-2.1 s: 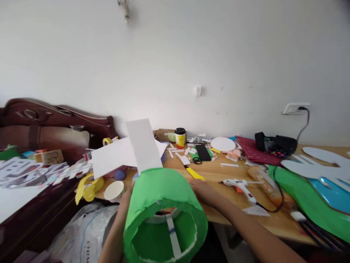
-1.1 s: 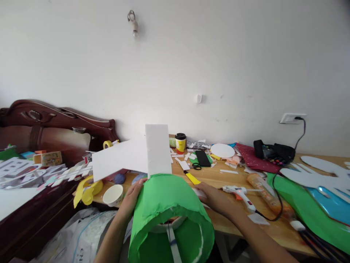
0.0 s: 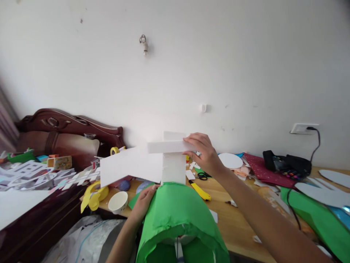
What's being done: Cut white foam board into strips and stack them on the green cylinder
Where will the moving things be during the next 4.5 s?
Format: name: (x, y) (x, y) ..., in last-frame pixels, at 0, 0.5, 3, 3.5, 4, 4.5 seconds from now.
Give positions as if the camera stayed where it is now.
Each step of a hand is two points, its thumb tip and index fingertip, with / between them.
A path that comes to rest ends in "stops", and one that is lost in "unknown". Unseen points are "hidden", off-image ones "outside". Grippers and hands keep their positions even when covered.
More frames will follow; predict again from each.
white foam board strip: (214, 216) (214, 216) (170, 166) (169, 166) (168, 164) (167, 163)
left hand: (156, 186)/(163, 187) (156, 186)/(163, 187) (148, 182)/(162, 172) (155, 183)/(166, 171) (156, 176)/(162, 167) (153, 171)/(159, 171)
right hand: (186, 152)/(183, 140) (187, 147)/(187, 140) (190, 167)/(193, 161) (187, 165)/(192, 161) (187, 163)/(191, 160) (184, 161)/(189, 158)

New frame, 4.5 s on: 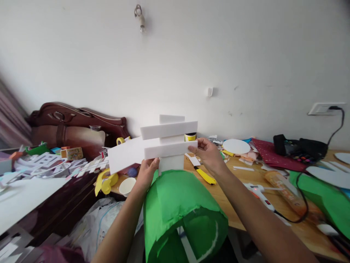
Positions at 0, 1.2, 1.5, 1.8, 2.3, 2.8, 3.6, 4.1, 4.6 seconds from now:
left hand: (157, 158)/(163, 158) (159, 154)/(165, 150) (159, 153)/(164, 150) (156, 149)/(160, 146) (163, 148)/(162, 140) (152, 133)/(158, 124) (156, 128)/(158, 127) (156, 130)/(159, 126) (158, 131)/(161, 129)
right hand: (189, 147)/(194, 144) (191, 148)/(195, 144) (190, 147)/(195, 144) (191, 146)/(195, 143) (186, 148)/(188, 140) (185, 142)/(186, 136) (184, 131)/(183, 131) (184, 132)/(182, 129) (182, 132)/(182, 132)

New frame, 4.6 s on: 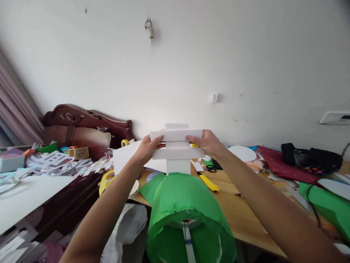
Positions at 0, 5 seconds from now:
green paper cylinder with white upright board: (188, 210) (197, 211)
white foam board strip: (176, 135) (198, 145)
right hand: (186, 137)/(187, 137) (221, 198)/(216, 200)

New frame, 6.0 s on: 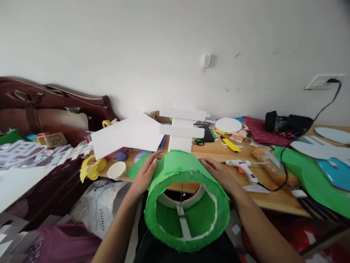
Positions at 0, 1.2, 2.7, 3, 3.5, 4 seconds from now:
green paper cylinder with white upright board: (185, 191) (190, 197) (195, 205) (195, 205) (195, 205) (189, 199)
left hand: (157, 160)/(162, 154) (172, 169)/(182, 153) (160, 172)/(172, 164) (161, 174)/(174, 170) (161, 174)/(174, 165) (155, 175)/(165, 160)
right hand: (201, 160)/(197, 162) (199, 167)/(185, 153) (194, 193)/(174, 163) (193, 193)/(175, 163) (196, 194)/(176, 160) (198, 187)/(181, 158)

